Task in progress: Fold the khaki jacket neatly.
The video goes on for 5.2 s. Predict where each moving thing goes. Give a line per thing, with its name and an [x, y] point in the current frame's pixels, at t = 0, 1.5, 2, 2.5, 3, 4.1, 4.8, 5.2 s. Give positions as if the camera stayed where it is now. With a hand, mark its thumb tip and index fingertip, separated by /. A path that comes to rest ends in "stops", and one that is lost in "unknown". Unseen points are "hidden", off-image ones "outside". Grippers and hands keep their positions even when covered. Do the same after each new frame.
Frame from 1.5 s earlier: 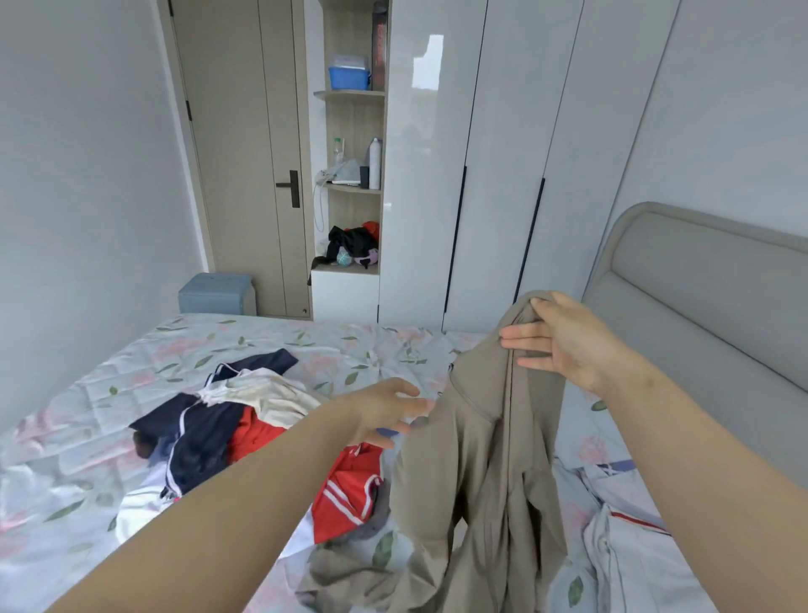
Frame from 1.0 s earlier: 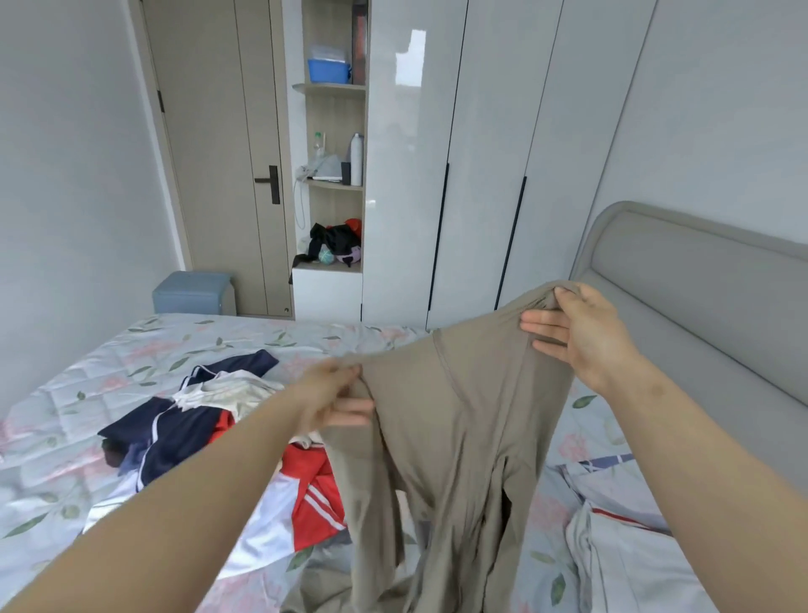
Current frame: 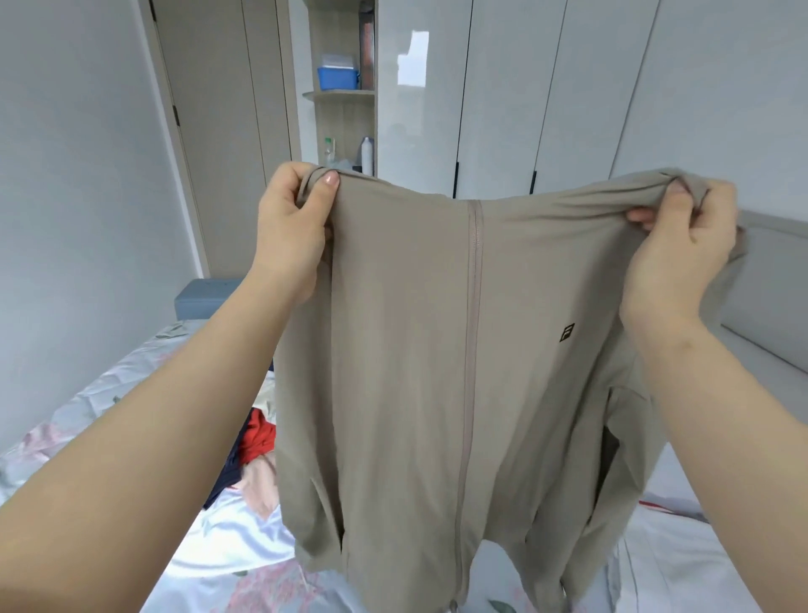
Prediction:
khaki hooded jacket: [470, 360] [444, 578] [445, 551] [442, 473] [440, 489] [438, 529] [446, 540] [462, 540]
left hand: [329, 176]/[327, 190] [410, 497]/[394, 499] [422, 482]/[419, 488] [422, 389]/[408, 378] [415, 473]/[409, 454] outside outside outside
right hand: [676, 191]/[669, 198] [470, 500]/[479, 501] [462, 477]/[472, 476] [456, 385]/[465, 373] [451, 485]/[453, 471] outside outside outside

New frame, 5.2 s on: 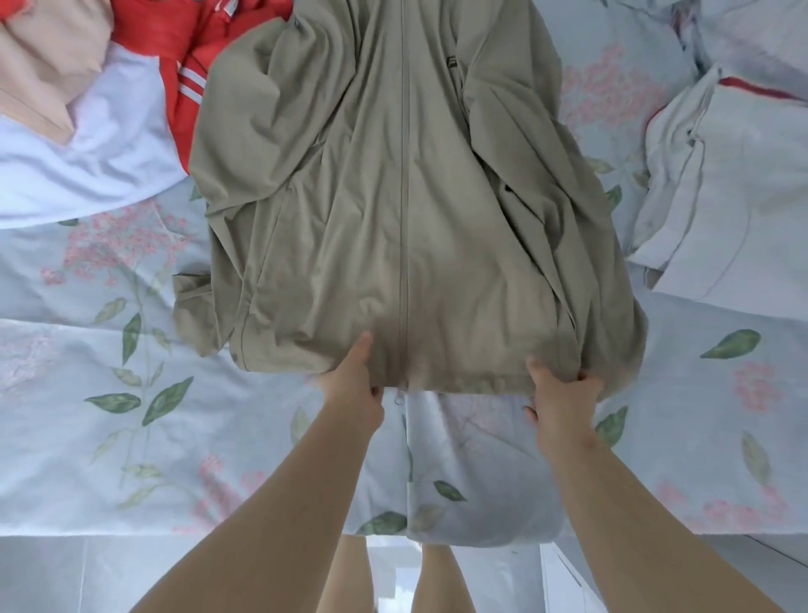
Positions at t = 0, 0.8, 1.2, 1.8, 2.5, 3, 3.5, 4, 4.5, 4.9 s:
khaki hooded jacket: [407, 164] [402, 162] [406, 163] [407, 166] [409, 161] [404, 148] [409, 138] [413, 149] [436, 171] [453, 178]
left hand: [367, 325]/[346, 345] [335, 326]/[328, 331] [394, 354]/[384, 352] [381, 341]/[364, 340] [413, 312]/[406, 336] [461, 205]/[460, 217] [496, 184]/[496, 189] [461, 333]/[462, 330] [365, 374]/[346, 399] [397, 356]/[383, 367]
right hand: [533, 352]/[561, 365] [498, 332]/[511, 325] [575, 370]/[585, 377] [609, 328]/[648, 322] [564, 246]/[579, 257] [557, 192]/[563, 216] [633, 165]/[669, 144] [594, 318]/[601, 329] [595, 380]/[652, 392] [677, 402]/[650, 419]

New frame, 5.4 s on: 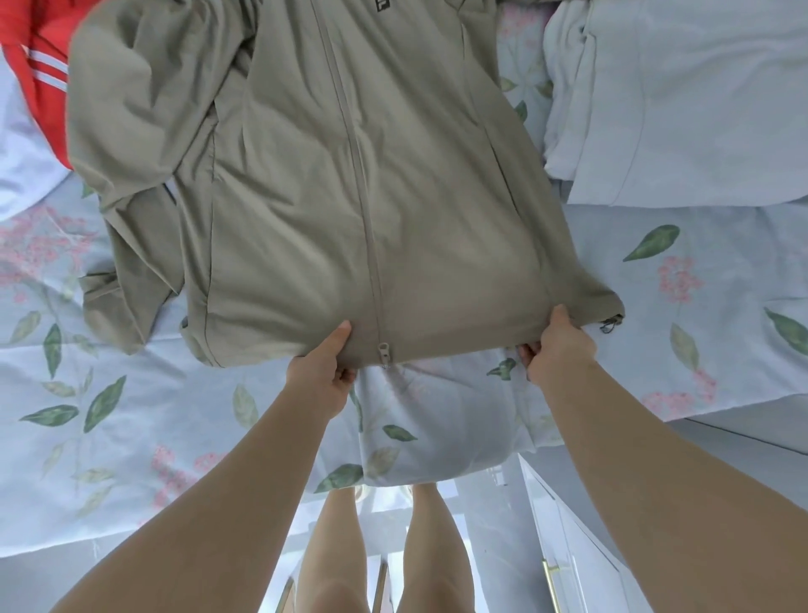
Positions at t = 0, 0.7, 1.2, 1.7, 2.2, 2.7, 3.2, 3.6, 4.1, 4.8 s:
khaki hooded jacket: [353, 120] [361, 133] [336, 152] [330, 165] [313, 165] [155, 128] [47, 1] outside outside outside
left hand: [353, 323]/[344, 327] [234, 336]/[226, 337] [225, 417]/[212, 423] [221, 422]/[208, 422] [145, 281]/[123, 266] outside outside outside unknown
right hand: [553, 304]/[542, 313] [484, 322]/[499, 325] [459, 352]/[479, 349] [390, 323]/[419, 306] [268, 296]/[282, 251] [137, 202]/[184, 180] outside outside outside outside

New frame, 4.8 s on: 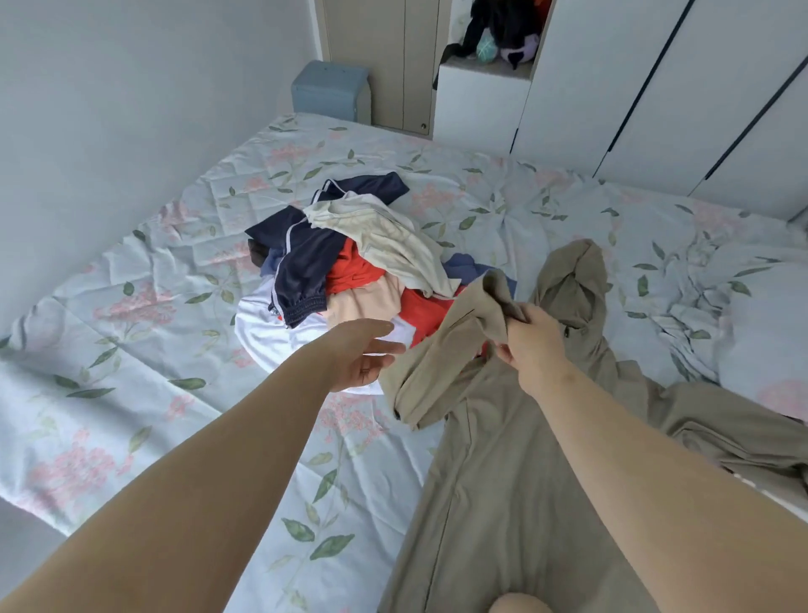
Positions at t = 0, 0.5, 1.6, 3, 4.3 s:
khaki hooded jacket: [543, 455] [574, 463] [553, 461] [556, 456] [582, 449]
left hand: [390, 333]/[394, 334] [505, 396]/[508, 398] [473, 365]/[452, 356] [533, 404]/[536, 381] [578, 399]/[580, 400]
right hand: [497, 315]/[494, 310] [690, 430]/[689, 423] [540, 430]/[538, 418] [607, 450]/[599, 437] [731, 460]/[732, 462]

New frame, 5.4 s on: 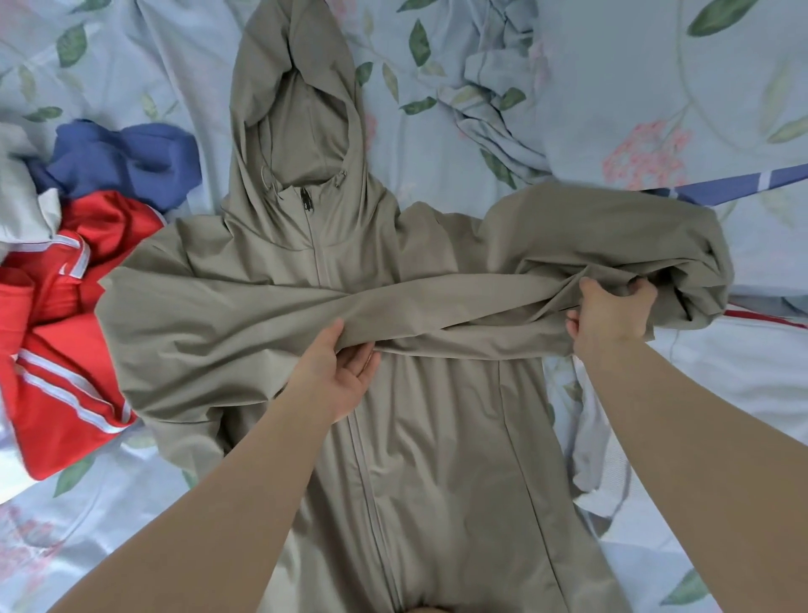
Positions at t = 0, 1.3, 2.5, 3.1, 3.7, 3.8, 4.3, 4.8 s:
khaki hooded jacket: [372, 411] [345, 422] [333, 412] [374, 408] [386, 415] [385, 417] [365, 411] [378, 407]
left hand: [352, 321]/[357, 328] [222, 466]/[178, 454] [175, 326]/[136, 281] [402, 352]/[397, 300] [439, 359]/[427, 299] [440, 344]/[420, 292] [339, 293]/[344, 304] [432, 291]/[424, 286]
right hand: [587, 279]/[614, 275] [351, 412]/[367, 392] [283, 319]/[296, 299] [548, 297]/[588, 323] [581, 314]/[584, 319] [582, 283]/[595, 287] [514, 320]/[513, 313] [527, 273]/[540, 285]

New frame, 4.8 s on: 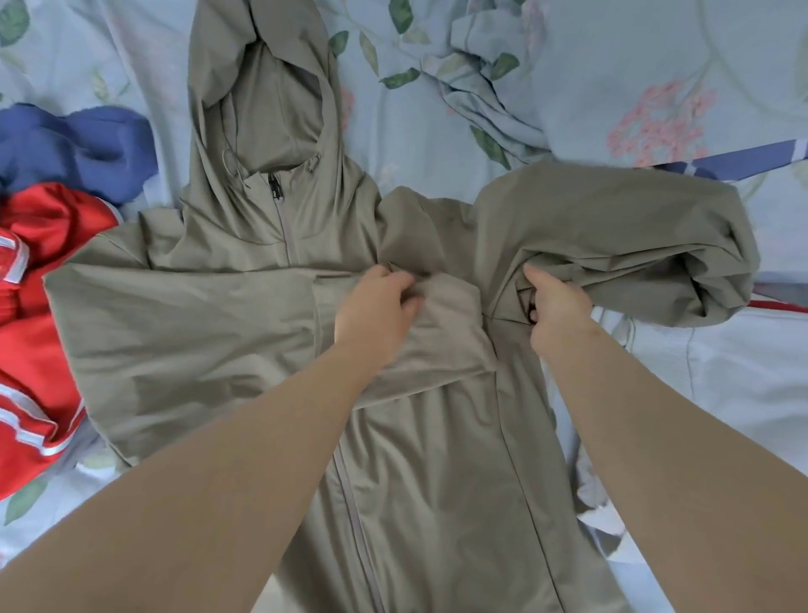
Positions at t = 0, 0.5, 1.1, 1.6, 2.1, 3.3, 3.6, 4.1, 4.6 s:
khaki hooded jacket: [360, 417] [353, 418] [336, 428] [290, 450] [325, 434] [305, 468] [298, 471] [295, 450] [326, 420]
left hand: [417, 287]/[409, 281] [404, 259]/[376, 232] [331, 298]/[310, 277] [49, 340]/[133, 311] [160, 367]/[154, 372] outside/[13, 441] outside [147, 360]/[116, 296] [226, 344]/[208, 304]
right hand: [523, 264]/[538, 276] [568, 190]/[583, 189] [491, 276]/[495, 299] [223, 351]/[229, 372] [394, 274]/[409, 219] [209, 442]/[191, 406] [187, 424]/[189, 382] [261, 357]/[268, 310] [285, 371]/[279, 333]

